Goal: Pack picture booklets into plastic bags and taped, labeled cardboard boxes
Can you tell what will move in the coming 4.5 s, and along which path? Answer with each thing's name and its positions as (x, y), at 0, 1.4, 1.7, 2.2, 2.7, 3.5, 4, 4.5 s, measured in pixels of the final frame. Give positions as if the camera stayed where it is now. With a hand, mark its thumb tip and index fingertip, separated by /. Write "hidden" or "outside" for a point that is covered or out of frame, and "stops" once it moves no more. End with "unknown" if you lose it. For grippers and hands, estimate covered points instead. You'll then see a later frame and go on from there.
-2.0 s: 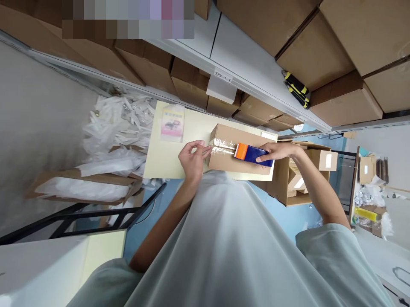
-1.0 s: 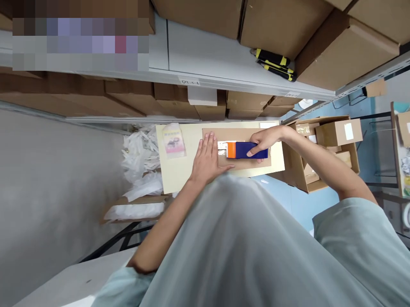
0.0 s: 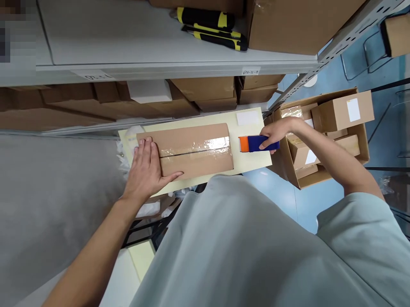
brown cardboard box: (186, 153) (186, 153) (186, 153) (188, 152) (174, 133) (184, 149) (181, 143) (176, 146)
orange and blue tape dispenser: (258, 143) (97, 19) (107, 19) stops
left hand: (182, 174)/(154, 139) (152, 111)/(85, 46) (124, 155)/(100, 137) (161, 153)/(155, 158) (146, 180)/(148, 173) (113, 145)/(142, 144) (130, 159)/(137, 153) (120, 164)/(126, 152)
right hand: (258, 154)/(267, 150) (107, 33)/(96, 4) (180, 110)/(189, 81) (217, 143)/(223, 137) (221, 166)/(220, 155) (224, 136)/(222, 145) (222, 146)/(223, 143) (229, 146)/(226, 139)

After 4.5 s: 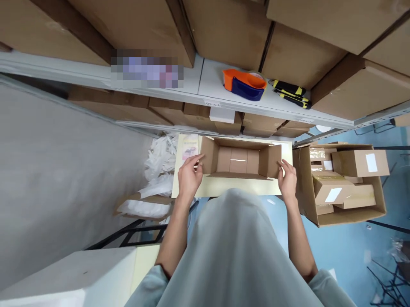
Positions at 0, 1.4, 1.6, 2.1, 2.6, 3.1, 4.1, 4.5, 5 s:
pink picture booklet in plastic bag: (190, 148) (166, 157) (191, 162) (238, 157) (244, 158) (244, 158) hidden hidden hidden
left hand: (203, 163)/(207, 154) (160, 156)/(166, 154) (180, 159)/(181, 148) (228, 160)/(231, 164) (215, 161)/(203, 147) (231, 168)/(230, 166) (224, 162)/(223, 150) (222, 158)/(224, 148) (232, 93)/(236, 74)
right hand: (280, 167)/(275, 162) (167, 163)/(167, 159) (196, 171)/(198, 164) (251, 158)/(243, 151) (269, 153)/(267, 146) (255, 156)/(256, 144) (255, 156)/(258, 146) (255, 156)/(257, 147) (242, 93)/(248, 81)

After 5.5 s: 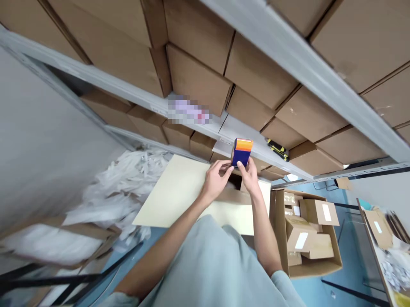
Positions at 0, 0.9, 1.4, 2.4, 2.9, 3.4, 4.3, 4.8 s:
orange and blue tape dispenser: (242, 153) (222, 190) (222, 198) (240, 177) (235, 182) (234, 184) (269, 195) (273, 196)
left hand: (231, 168)/(231, 164) (215, 184)/(218, 181) (211, 184)/(213, 186) (202, 178)/(200, 181) (201, 178)/(201, 179) (226, 191)/(218, 172) (229, 200)/(217, 176) (223, 201)/(215, 176)
right hand: (238, 160)/(238, 157) (222, 206)/(223, 200) (224, 211)/(225, 206) (242, 179)/(244, 182) (236, 185)/(236, 187) (235, 187)/(239, 189) (270, 200)/(272, 202) (275, 200)/(275, 202)

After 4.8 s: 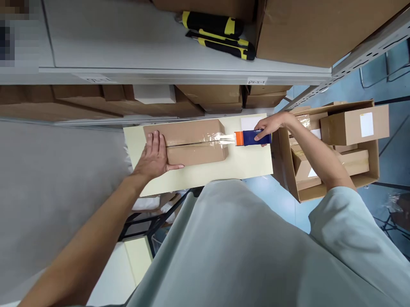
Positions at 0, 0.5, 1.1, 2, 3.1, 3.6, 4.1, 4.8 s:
brown cardboard box: (186, 142) (186, 142) (186, 142) (187, 144) (163, 157) stops
orange and blue tape dispenser: (252, 137) (247, 137) (111, 20) (104, 15) (104, 15) (90, 18) (230, 224) (240, 176)
left hand: (187, 162)/(160, 136) (187, 161)/(162, 136) (186, 113)/(130, 47) (163, 143)/(162, 147) (111, 172)/(118, 162) (24, 51)/(16, 34) (203, 247)/(212, 219) (152, 224)/(151, 185)
right hand: (252, 144)/(258, 144) (242, 146)/(242, 140) (123, 51)/(127, 34) (211, 136)/(225, 128) (203, 161)/(199, 148) (68, 26)/(81, 2) unknown

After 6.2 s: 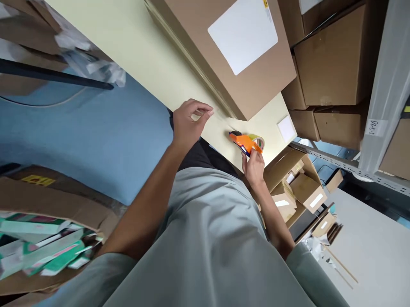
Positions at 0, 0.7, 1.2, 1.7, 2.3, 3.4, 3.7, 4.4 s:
brown cardboard box: (231, 47) (231, 47) (258, 43) (249, 65) (235, 57) (214, 78) (215, 80) (193, 43)
orange and blue tape dispenser: (246, 143) (243, 136) (216, 141) (250, 167) (259, 119) (249, 154) (259, 101) (211, 128)
left hand: (213, 111)/(211, 112) (218, 97)/(203, 87) (245, 102)/(229, 83) (235, 109)/(225, 92) (214, 109)/(207, 93) (244, 114)/(243, 86) (243, 115)/(244, 89) (250, 78)/(242, 44)
right hand: (243, 153)/(246, 148) (240, 145)/(243, 141) (223, 153)/(218, 148) (257, 177)/(252, 172) (270, 136)/(263, 130) (257, 162)/(252, 158) (270, 117)/(266, 111) (220, 145)/(214, 136)

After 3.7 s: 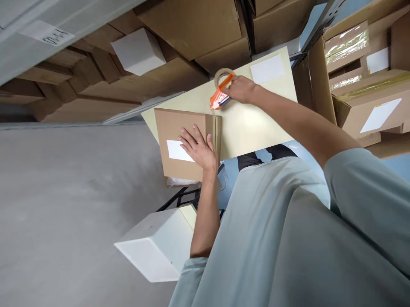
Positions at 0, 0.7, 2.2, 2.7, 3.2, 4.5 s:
brown cardboard box: (187, 145) (172, 149) (158, 144) (77, 172) (164, 139) (176, 133)
orange and blue tape dispenser: (222, 91) (225, 148) (213, 93) outside hidden outside
left hand: (210, 134)/(196, 125) (186, 124)/(170, 120) (209, 137)/(202, 126) (23, 58)/outside (196, 141)/(196, 128) (154, 136)/(170, 147)
right hand: (232, 90)/(229, 90) (234, 151)/(230, 149) (203, 95)/(216, 90) outside (159, 53)/(176, 36) (221, 117)/(232, 112)

